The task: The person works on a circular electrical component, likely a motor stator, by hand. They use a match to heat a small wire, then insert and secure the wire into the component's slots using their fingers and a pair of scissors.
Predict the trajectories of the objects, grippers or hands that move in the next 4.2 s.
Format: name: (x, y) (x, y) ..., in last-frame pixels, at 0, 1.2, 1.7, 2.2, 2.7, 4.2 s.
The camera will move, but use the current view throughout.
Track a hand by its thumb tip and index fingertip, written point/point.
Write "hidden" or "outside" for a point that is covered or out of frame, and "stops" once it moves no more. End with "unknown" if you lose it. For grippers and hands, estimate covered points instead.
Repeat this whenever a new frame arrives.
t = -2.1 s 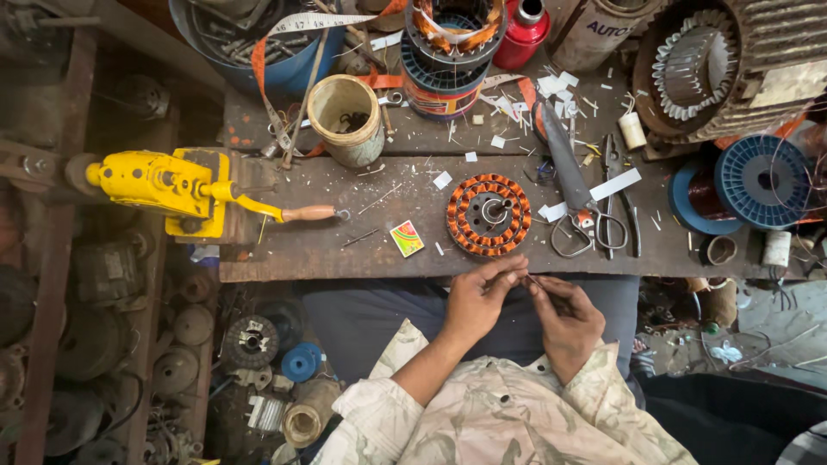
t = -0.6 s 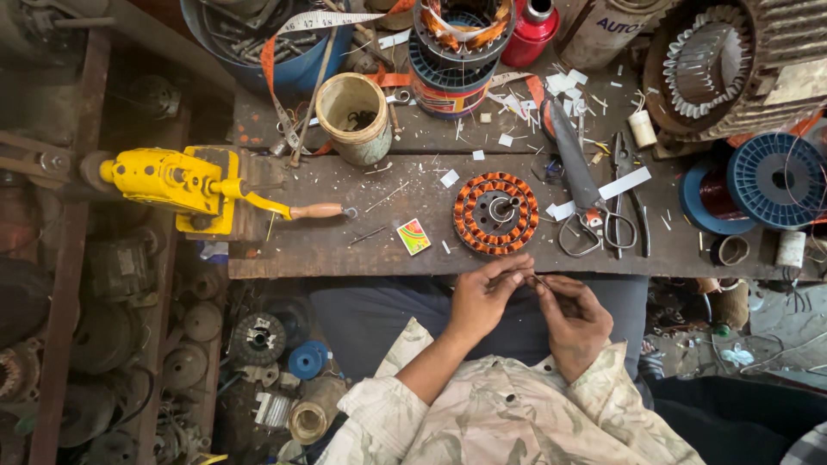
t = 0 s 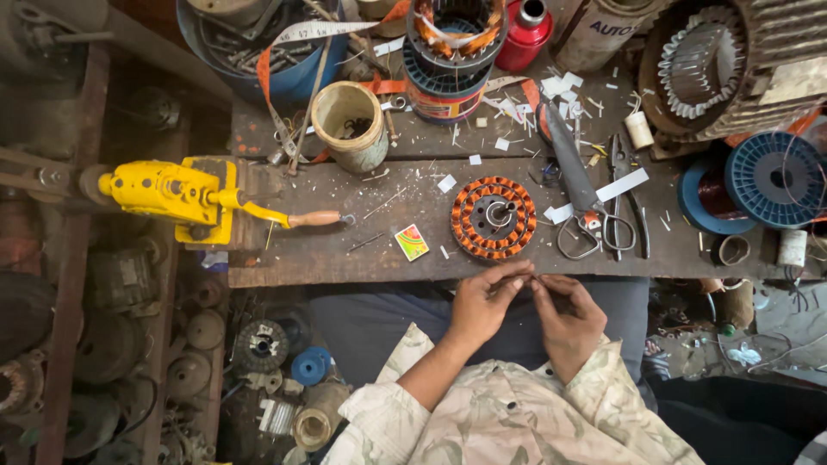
small thin wire: (535, 275) (522, 259) (513, 261) (507, 274) (510, 267) hidden
left hand: (520, 280)/(526, 262) (515, 273)/(518, 259) (507, 266)/(505, 260) (501, 278)/(497, 278) (492, 269)/(457, 231) (510, 271)/(455, 203)
right hand: (537, 291)/(543, 280) (526, 273)/(530, 261) (520, 270)/(522, 258) (512, 283)/(514, 268) (521, 271)/(523, 263) (528, 253)/(534, 252)

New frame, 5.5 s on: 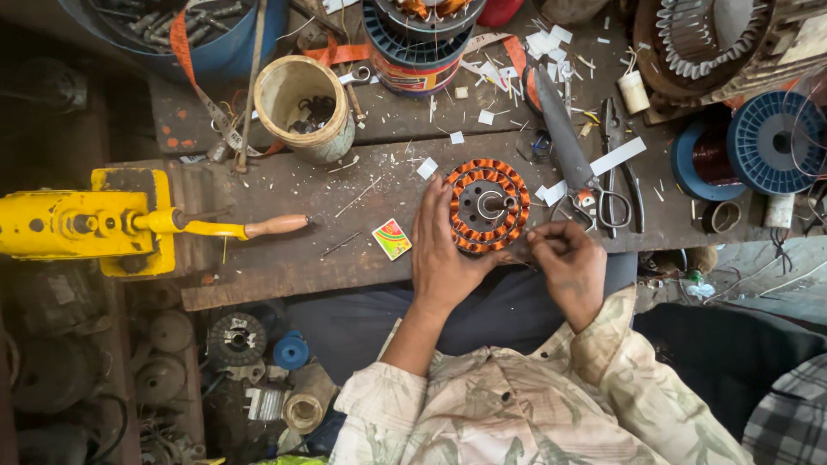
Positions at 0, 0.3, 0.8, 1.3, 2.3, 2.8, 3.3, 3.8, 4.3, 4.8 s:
left hand: (509, 255)/(444, 187) (509, 256)/(447, 189) (510, 257)/(449, 191) (508, 258)/(444, 191) (496, 257)/(437, 167) (465, 249)/(420, 176) (479, 271)/(464, 250) (487, 252)/(477, 233) stops
right hand: (535, 239)/(537, 234) (532, 241)/(536, 228) (527, 243)/(529, 229) (527, 239)/(532, 234) (531, 249)/(514, 234) (503, 260)/(483, 245) (493, 256)/(482, 245) (491, 257)/(489, 245) (494, 251)/(494, 243) (497, 254)/(495, 244)

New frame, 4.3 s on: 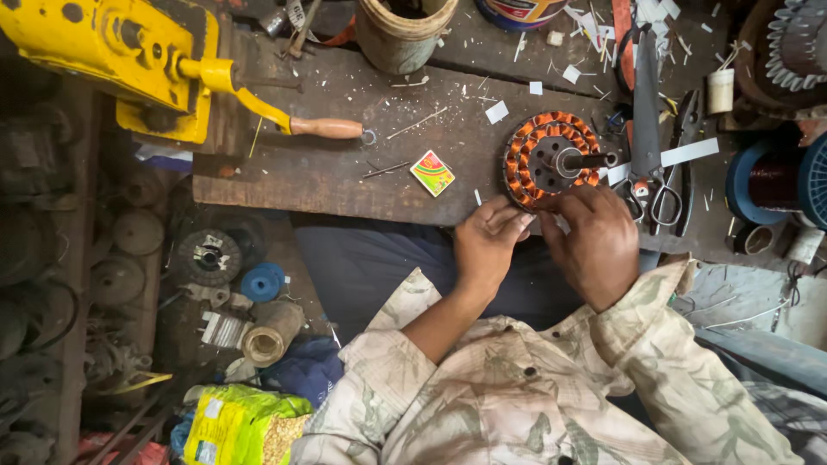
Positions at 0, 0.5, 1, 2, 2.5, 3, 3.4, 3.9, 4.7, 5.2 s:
round stator with orange copper windings: (552, 159) (554, 160) (552, 161) (543, 176) (538, 191) (538, 192) (541, 194) (541, 195) (536, 190) (537, 188)
left hand: (526, 215)/(519, 200) (524, 214)/(518, 201) (523, 214)/(520, 200) (518, 221)/(514, 209) (517, 238)/(508, 212) (522, 236)/(512, 211) (526, 232)/(516, 208) (527, 232)/(516, 209) (513, 229)/(507, 208) (516, 229)/(508, 212)
right hand: (545, 214)/(548, 205) (546, 218)/(547, 206) (542, 214)/(547, 204) (547, 227)/(547, 215) (550, 236)/(547, 227) (558, 231)/(558, 223) (564, 232)/(560, 220) (565, 234)/(563, 223) (556, 232)/(556, 212) (555, 226)/(555, 218)

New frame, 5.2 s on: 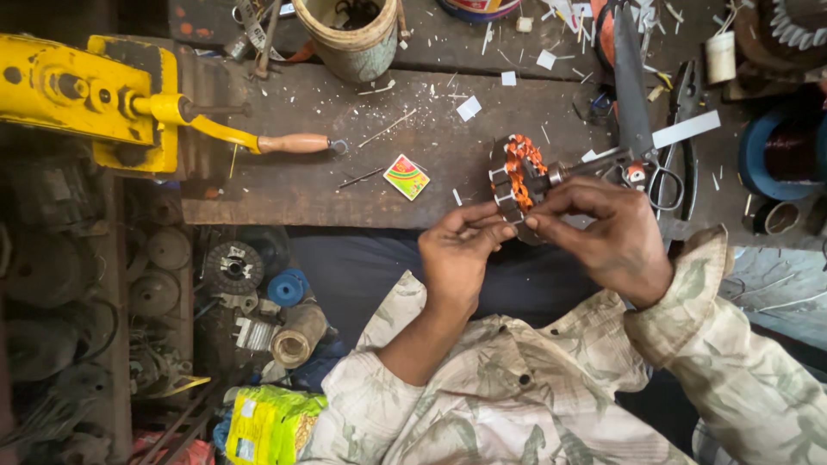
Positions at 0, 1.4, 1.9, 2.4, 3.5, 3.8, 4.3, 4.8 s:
round stator with orange copper windings: (519, 182) (531, 183) (532, 185) (528, 167) (462, 347) (442, 364) (443, 360) (448, 357)
large metal scissors: (634, 128) (634, 128) (634, 128) (634, 128) (603, 375) (593, 375) (585, 383) (586, 382)
left hand: (505, 225)/(496, 207) (521, 227)/(509, 212) (521, 229)/(487, 186) (532, 193)/(491, 135) (470, 351)/(446, 309) (452, 370)/(418, 338) (450, 379)/(419, 348) (453, 380)/(424, 348)
right hand: (536, 221)/(536, 213) (555, 232)/(569, 213) (544, 242)/(568, 206) (692, 157)/(701, 147) (612, 400)/(606, 370) (586, 421)/(598, 373) (588, 415)/(588, 375) (578, 411)/(582, 379)

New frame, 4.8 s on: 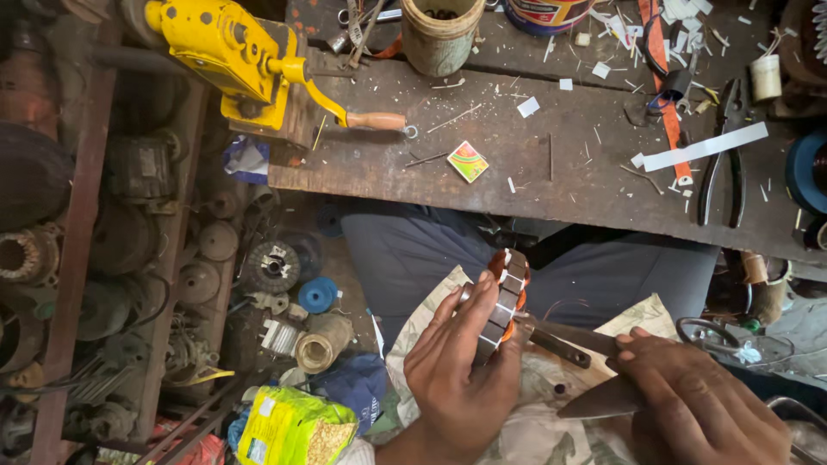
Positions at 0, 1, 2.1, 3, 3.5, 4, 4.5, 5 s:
round stator with orange copper windings: (504, 304) (510, 307) (518, 308) (507, 297) (514, 301) (549, 350) (553, 359) (566, 371)
large metal scissors: (631, 366) (630, 369) (624, 377) (632, 365) (626, 160) (630, 189) stops
left hand: (506, 332)/(486, 288) (518, 330)/(495, 296) (525, 332)/(510, 295) (518, 314)/(492, 269) (505, 295)/(482, 253) (538, 331)/(529, 294) (547, 350)/(545, 308) (567, 354)/(563, 318)
right hand: (622, 395)/(628, 355) (623, 398)/(628, 356) (622, 396)/(623, 360) (640, 377)/(640, 349) (606, 162)/(615, 112) (555, 343)/(543, 290) (570, 355)/(574, 316) (586, 363)/(583, 331)

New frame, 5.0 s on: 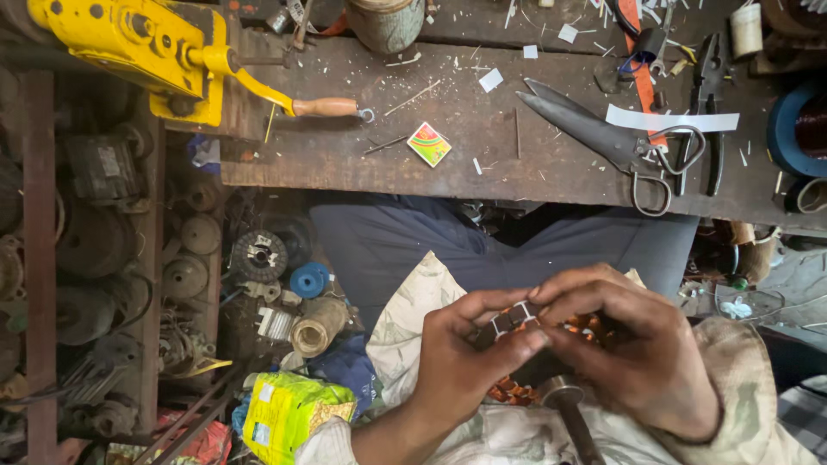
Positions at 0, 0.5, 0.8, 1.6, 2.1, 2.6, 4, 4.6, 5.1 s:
round stator with orange copper windings: (536, 351) (556, 358) (559, 351) (515, 145) (520, 116) (520, 110) stops
large metal scissors: (616, 145) (616, 145) (616, 145) (616, 145) (616, 145) (616, 145) (637, 172) (640, 239) (688, 219)
small thin wire: hidden hidden hidden hidden hidden hidden (603, 93) (610, 114) (603, 126)
left hand: (533, 337)/(531, 297) (534, 340)/(533, 307) (546, 348)/(535, 300) (483, 100)/(491, 93) (484, 97)/(496, 77) (496, 201)/(491, 172) (551, 133)/(563, 124) (575, 124)/(593, 114) (573, 137)/(585, 129)
right hand: (554, 345)/(549, 313) (572, 375)/(573, 294) (574, 367)/(566, 293) (552, 138)/(539, 132) (540, 156)/(561, 114) (562, 231)/(561, 215) (677, 219)/(707, 160) (636, 316)/(677, 228) (679, 252)/(714, 196)

